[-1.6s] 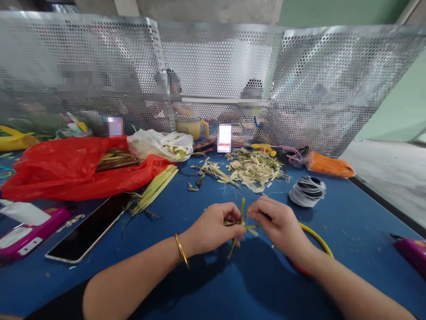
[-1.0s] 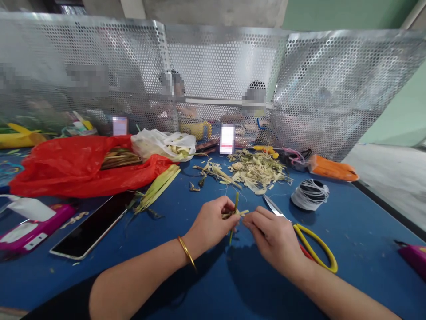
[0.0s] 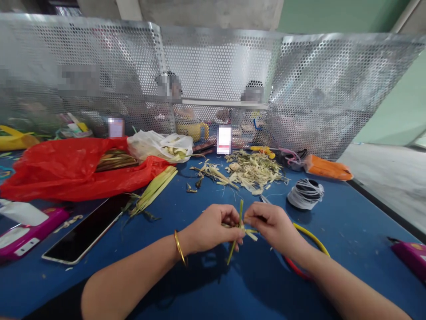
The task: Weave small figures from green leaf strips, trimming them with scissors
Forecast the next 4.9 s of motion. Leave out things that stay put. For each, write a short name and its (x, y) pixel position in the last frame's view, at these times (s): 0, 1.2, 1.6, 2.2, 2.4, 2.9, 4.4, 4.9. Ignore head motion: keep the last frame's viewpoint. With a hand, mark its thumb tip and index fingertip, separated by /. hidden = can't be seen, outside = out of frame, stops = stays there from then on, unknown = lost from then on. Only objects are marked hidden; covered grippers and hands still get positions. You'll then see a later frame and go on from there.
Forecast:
small woven leaf figure: (240, 228) (236, 218) (233, 212) (234, 221) (236, 225) (236, 213) (233, 216) (234, 217)
left hand: (246, 234)/(240, 228) (244, 216)/(238, 218) (240, 212)/(234, 214) (241, 221)/(235, 221) (244, 227)/(238, 226) (243, 214)/(236, 212) (240, 219)/(240, 218) (243, 219)/(241, 220)
right hand: (245, 218)/(247, 227) (242, 215)/(240, 217) (249, 211)/(242, 209) (247, 214)/(247, 220) (247, 216)/(247, 224) (240, 216)/(243, 223) (239, 216)/(239, 220) (244, 214)/(240, 217)

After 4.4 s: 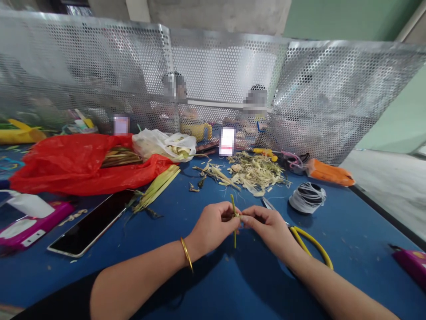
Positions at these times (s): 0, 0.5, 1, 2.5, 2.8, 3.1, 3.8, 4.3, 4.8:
small woven leaf figure: (236, 216) (237, 217) (237, 218) (236, 218) (239, 222) (238, 221) (238, 222) (237, 234) (233, 222)
left hand: (243, 219)/(243, 218) (246, 220)/(243, 221) (245, 214)/(248, 213) (243, 214)/(242, 213) (245, 217)/(246, 216) (243, 216)/(243, 215) (248, 220)/(245, 219) (247, 238)/(244, 233) (242, 221)/(240, 219)
right hand: (242, 217)/(241, 220) (247, 215)/(243, 217) (236, 226)/(235, 224) (247, 213)/(249, 222) (233, 228)/(233, 231) (239, 222)/(246, 232) (244, 221)/(249, 228) (248, 220)/(248, 229) (246, 224)/(246, 230)

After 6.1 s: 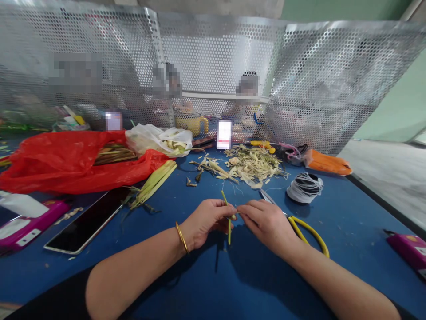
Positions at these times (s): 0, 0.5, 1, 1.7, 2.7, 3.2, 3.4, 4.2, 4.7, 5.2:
small woven leaf figure: (230, 215) (228, 209) (229, 203) (222, 175) (232, 188) (233, 190) (232, 189) (233, 189) (233, 191) (233, 186)
scissors with red and yellow handles: (293, 224) (293, 224) (288, 223) (262, 195) (256, 198) (256, 200) (255, 198) (264, 195) (263, 200) (266, 190)
left hand: (239, 210)/(237, 212) (235, 207)/(232, 210) (234, 198)/(233, 203) (224, 169)/(222, 172) (236, 184)/(235, 186) (236, 184)/(235, 187) (236, 183)/(235, 186) (237, 183)/(238, 188) (238, 185)/(238, 192) (237, 181)/(238, 185)
right hand: (242, 213)/(237, 216) (258, 207)/(254, 192) (301, 237)/(289, 216) (255, 221)/(251, 197) (248, 218)/(246, 215) (246, 219)/(247, 220) (246, 218)/(247, 220) (257, 214)/(252, 210) (255, 218)/(250, 212) (259, 206)/(255, 195)

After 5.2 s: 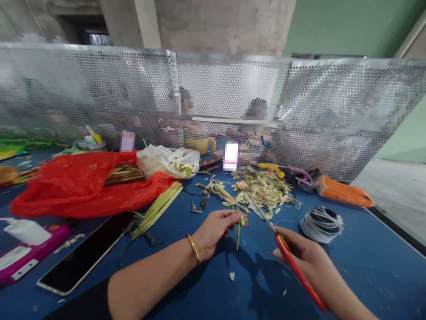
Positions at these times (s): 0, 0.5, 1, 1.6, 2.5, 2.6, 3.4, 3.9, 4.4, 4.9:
small woven leaf figure: (240, 220) (230, 206) (232, 207) (233, 208) (232, 207) (233, 207) (233, 208) (231, 205) (243, 232) hidden
scissors with red and yellow handles: (281, 242) (276, 249) (276, 247) (277, 248) (275, 247) (275, 248) (275, 251) (277, 240) (287, 233) (306, 230)
left hand: (245, 215)/(246, 219) (232, 206)/(230, 199) (235, 207)/(232, 204) (235, 208)/(234, 203) (234, 207)/(233, 202) (234, 207)/(233, 202) (234, 208)/(234, 204) (224, 198)/(232, 203) (241, 219)/(247, 229) (264, 208)/(263, 208)
right hand: (270, 249)/(265, 231) (272, 272)/(263, 241) (268, 262)/(262, 235) (269, 262)/(261, 239) (267, 261)/(262, 236) (267, 261)/(262, 236) (267, 262)/(261, 243) (273, 245)/(269, 229) (278, 234)/(278, 219) (288, 230)/(289, 212)

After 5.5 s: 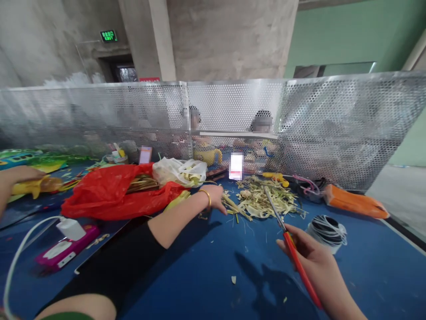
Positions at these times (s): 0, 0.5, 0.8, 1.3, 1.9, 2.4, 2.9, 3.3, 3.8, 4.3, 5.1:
scissors with red and yellow handles: (288, 237) (283, 241) (281, 247) (285, 243) (278, 246) (282, 254) (284, 259) (278, 265) stops
long green leaf strip: hidden hidden hidden hidden hidden (182, 199) (219, 216) (236, 242) (249, 225) (233, 241) (235, 230)
small clump of leaf scraps: (225, 201) (235, 197) (242, 199) (242, 199) hidden hidden hidden hidden hidden hidden hidden
left hand: (231, 208)/(226, 199) (240, 199)/(244, 194) (246, 299)/(242, 301) (243, 236)/(248, 224) (245, 215)/(237, 203) (181, 206)/(181, 210) (205, 216)/(209, 221) (231, 237)/(230, 246) (224, 219)/(226, 216) (237, 240)/(229, 249) (236, 234)/(239, 242)
right hand: (276, 242)/(278, 227) (275, 246)/(276, 226) (271, 250)/(273, 230) (274, 246)/(277, 227) (272, 246)/(273, 228) (284, 255)/(282, 246) (287, 259)/(285, 254) (249, 248)/(247, 250) (250, 235)/(247, 245) (231, 251)/(241, 269) (259, 249)/(256, 243)

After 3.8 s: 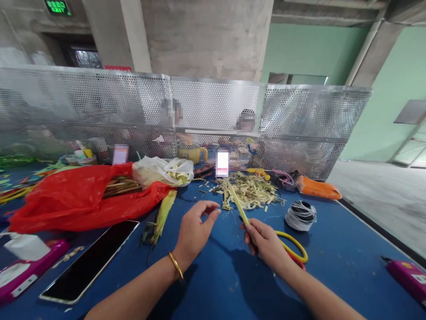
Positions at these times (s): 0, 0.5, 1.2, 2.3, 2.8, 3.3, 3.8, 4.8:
scissors with red and yellow handles: (280, 242) (280, 242) (280, 242) (280, 242) (280, 242) (280, 242) (258, 237) (253, 231)
long green leaf strip: (242, 214) (230, 230) (231, 220) (235, 228) (237, 229) (223, 220) (212, 208) (219, 215)
left hand: (221, 211)/(221, 209) (233, 228)/(227, 238) (233, 223)/(235, 231) (230, 230)/(229, 240) (235, 236)/(234, 246) (222, 224)/(225, 231) (210, 211)/(213, 216) (215, 218)/(217, 224)
right hand: (244, 223)/(241, 233) (229, 239)/(238, 254) (254, 233)/(250, 229) (261, 222)/(256, 226) (264, 213)/(261, 218) (270, 222)/(265, 211) (263, 245)/(253, 232) (249, 228)/(253, 236)

